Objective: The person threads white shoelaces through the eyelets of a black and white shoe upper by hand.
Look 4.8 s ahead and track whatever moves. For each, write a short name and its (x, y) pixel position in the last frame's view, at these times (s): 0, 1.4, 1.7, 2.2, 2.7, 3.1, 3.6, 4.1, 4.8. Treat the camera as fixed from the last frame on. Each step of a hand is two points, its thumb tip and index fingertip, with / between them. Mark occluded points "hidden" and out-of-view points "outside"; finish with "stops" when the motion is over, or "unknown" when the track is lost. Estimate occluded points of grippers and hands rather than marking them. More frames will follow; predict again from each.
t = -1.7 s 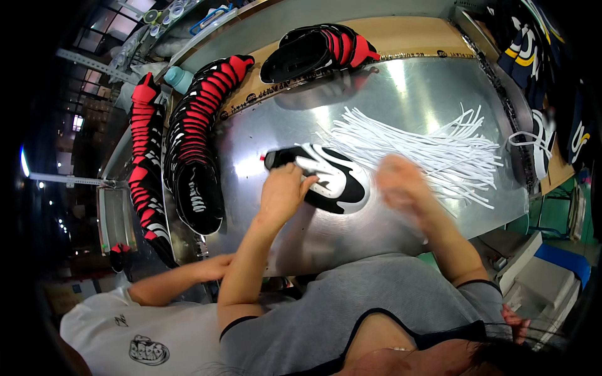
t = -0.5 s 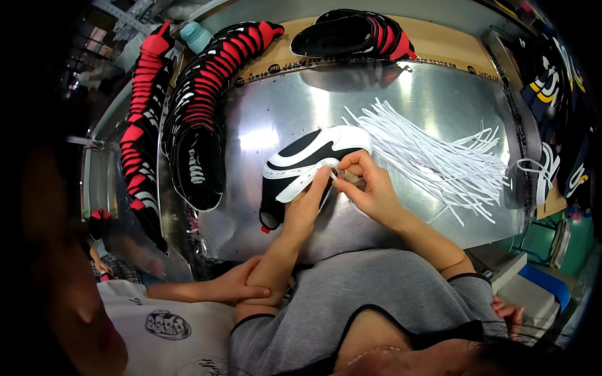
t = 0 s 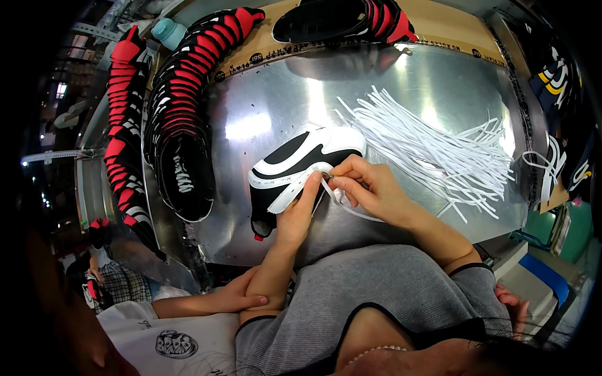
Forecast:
black and white shoe upper: (299, 171) (298, 173) (296, 153) (255, 139) (316, 197) (342, 199) (335, 187) (310, 179) (303, 177)
white shoelace: (337, 196) (338, 187) (324, 161) (335, 193) (353, 188) (370, 193) (362, 163) (344, 170) (339, 168)
small lacing hook tool: (331, 176) (362, 133) (348, 170) (421, 252) (370, 177) hidden hidden hidden (353, 169)
left hand: (315, 177)/(317, 167) (317, 190)/(308, 176) (317, 174)/(313, 162) (271, 176)/(264, 160) (330, 196)/(326, 184) (256, 201)/(258, 184) (343, 200)/(333, 190) (317, 187)/(315, 176) (333, 181)/(322, 175)
right hand: (337, 183)/(338, 181) (350, 144)/(354, 129) (336, 182)/(341, 178) (406, 259)/(406, 253) (351, 188)/(347, 184) (366, 195)/(365, 193) (362, 173)/(361, 171) (347, 173)/(345, 163) (340, 174)/(342, 158)

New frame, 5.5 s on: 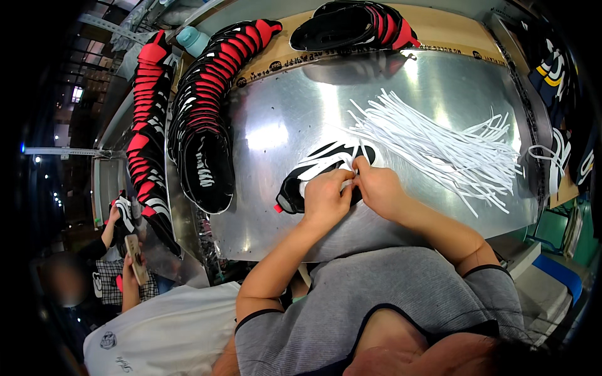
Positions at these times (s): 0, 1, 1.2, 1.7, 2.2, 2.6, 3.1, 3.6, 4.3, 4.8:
black and white shoe upper: (325, 172) (326, 186) (329, 184) (351, 173) (354, 169) (349, 175) (340, 181) (336, 186) (334, 186) (340, 185)
white shoelace: (352, 158) (352, 199) (352, 193) (347, 176) (371, 195) (370, 193) (364, 186) (359, 201) (353, 184) (363, 186)
small lacing hook tool: hidden (382, 161) (383, 159) (386, 166) (388, 173) (391, 180) (379, 165) (372, 183) (357, 179) (369, 155)
left hand: (350, 185)/(349, 176) (344, 194)/(344, 193) (333, 182)/(333, 178) (296, 168)/(295, 168) (328, 210)/(329, 209) (360, 174)/(358, 170) (339, 163)/(347, 187) (346, 184)/(350, 186) (348, 192)/(349, 192) (342, 179)/(347, 185)
right hand: (357, 182)/(359, 172) (361, 177)/(368, 153) (361, 173)/(372, 154) (388, 173)/(394, 155) (394, 171)/(403, 147) (375, 184)/(375, 171) (363, 171)/(364, 160) (359, 185)/(362, 173) (354, 186)/(359, 176) (361, 160)/(360, 150)

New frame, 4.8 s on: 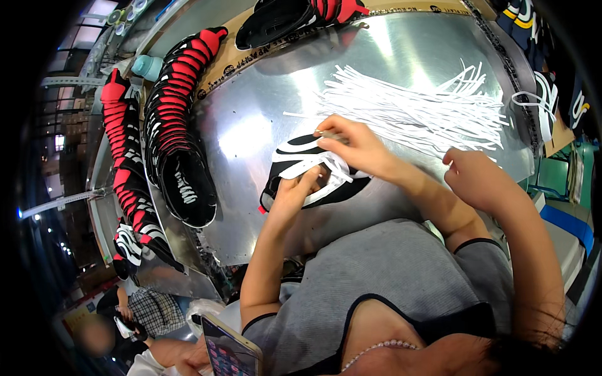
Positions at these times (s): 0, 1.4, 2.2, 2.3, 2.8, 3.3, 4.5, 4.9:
black and white shoe upper: (312, 173) (305, 162) (299, 158) (300, 160) (305, 167) (306, 176) (303, 182) (310, 182)
white shoelace: (336, 169) (319, 160) (314, 155) (314, 156) (320, 167) (323, 164) (332, 197) (332, 180)
small lacing hook tool: (333, 136) (340, 166) (331, 168) (329, 168) hidden hidden (323, 193) (337, 160)
left hand: (312, 167)/(320, 171) (316, 171)/(299, 167) (317, 180)/(308, 172) (316, 181)/(310, 173) (315, 185)/(309, 175) (317, 192)/(317, 188) (317, 198)/(314, 197) (332, 206)/(330, 207)
right hand: (324, 143)/(323, 133) (342, 171)/(341, 159) (330, 174)/(334, 163) (331, 176)/(335, 162) (345, 177)/(335, 161) (331, 186)/(315, 164) (332, 192)/(329, 189) (339, 158)/(333, 152)

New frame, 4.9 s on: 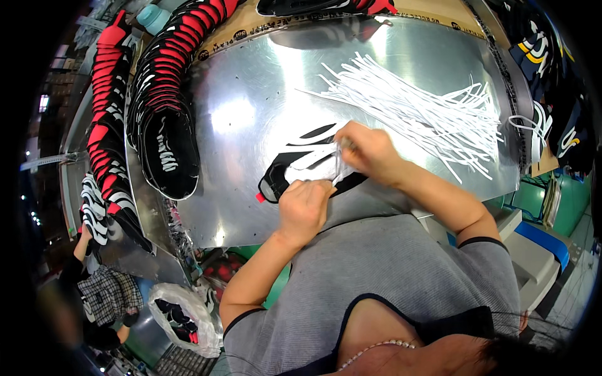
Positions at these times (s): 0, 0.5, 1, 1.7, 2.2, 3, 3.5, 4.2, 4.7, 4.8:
black and white shoe upper: (312, 164) (315, 176) (314, 180) (320, 184) (319, 179) (312, 167) (314, 162) (303, 142) stops
white shoelace: (338, 164) (334, 181) (341, 185) (346, 189) (342, 182) (329, 176) (331, 164) (321, 142) stops
small lacing hook tool: (346, 144) (335, 159) (347, 165) (324, 170) (333, 148) (330, 157) (354, 148) (365, 211) (356, 181) (350, 153)
left hand: (331, 192)/(330, 192) (325, 173)/(297, 152) (324, 172)/(307, 161) (327, 180)/(308, 164) (326, 173)/(307, 157) (318, 169)/(304, 152) (306, 161)/(298, 141) (312, 158)/(305, 148) stops
right hand: (347, 143)/(344, 135) (329, 164)/(326, 156) (338, 172)/(335, 157) (331, 179)/(323, 175) (318, 163)/(320, 159) (330, 170)/(332, 157) (348, 157)/(356, 146) (359, 212)/(360, 205) (341, 190)/(337, 188) (338, 163)/(336, 164)

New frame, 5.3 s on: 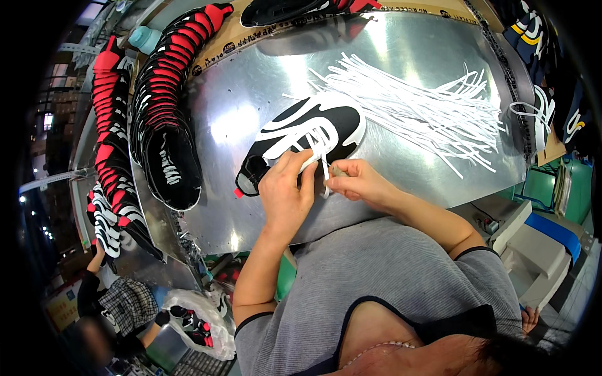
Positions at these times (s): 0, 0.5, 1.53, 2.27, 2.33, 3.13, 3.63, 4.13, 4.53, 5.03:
black and white shoe upper: (303, 139) (297, 151) (298, 149) (302, 158) (302, 157) (301, 169) (301, 170) (301, 173) (299, 172) (307, 167)
white shoelace: (322, 150) (315, 143) (316, 141) (322, 149) (321, 150) (323, 180) (322, 171) stops
small lacing hook tool: (339, 173) (341, 145) (337, 148) hidden hidden (324, 159) (331, 147) stops
left hand: (314, 166)/(310, 155) (312, 167)/(306, 157) (319, 163)/(308, 157) (329, 172)/(319, 169) (328, 173)/(319, 169) (320, 186)/(318, 184) (305, 168)/(288, 149) (299, 159)/(295, 150) (317, 165)/(297, 150) (308, 168)/(298, 148)
right hand: (326, 179)/(333, 184) (324, 157)/(326, 155) (321, 152)/(325, 146) (336, 164)/(340, 162) (332, 163)/(336, 159) (317, 165)/(311, 155) (316, 156)/(313, 150) (315, 160)/(316, 159) (329, 158)/(330, 147) (314, 170)/(314, 157)

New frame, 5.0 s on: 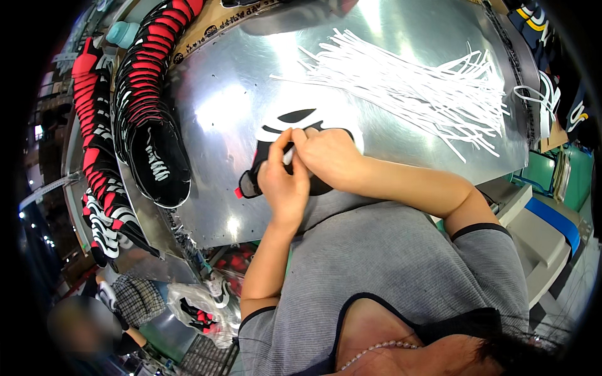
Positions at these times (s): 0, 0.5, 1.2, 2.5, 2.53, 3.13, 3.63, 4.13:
black and white shoe upper: (301, 152) (294, 156) (303, 143) (301, 140) (301, 140) (313, 153) (307, 158) (181, 192)
white shoelace: (319, 159) (316, 158) (315, 143) (317, 137) (317, 137) (332, 154) (326, 152) (184, 197)
small lacing hook tool: (324, 131) (322, 129) (328, 163) (326, 157) (326, 157) (335, 127) (351, 47) outside
left hand: (302, 153)/(290, 132) (298, 164)/(282, 133) (296, 141)/(286, 120) (309, 162)/(296, 153) (309, 162)/(296, 152) (318, 179)/(317, 164) (288, 201)/(275, 184) (196, 155)/(179, 163)
right hand: (308, 155)/(308, 142) (320, 136)/(316, 126) (318, 168)/(308, 163) (329, 163)/(336, 156) (328, 163)/(335, 156) (331, 133)/(332, 123) (338, 127)/(331, 118) outside

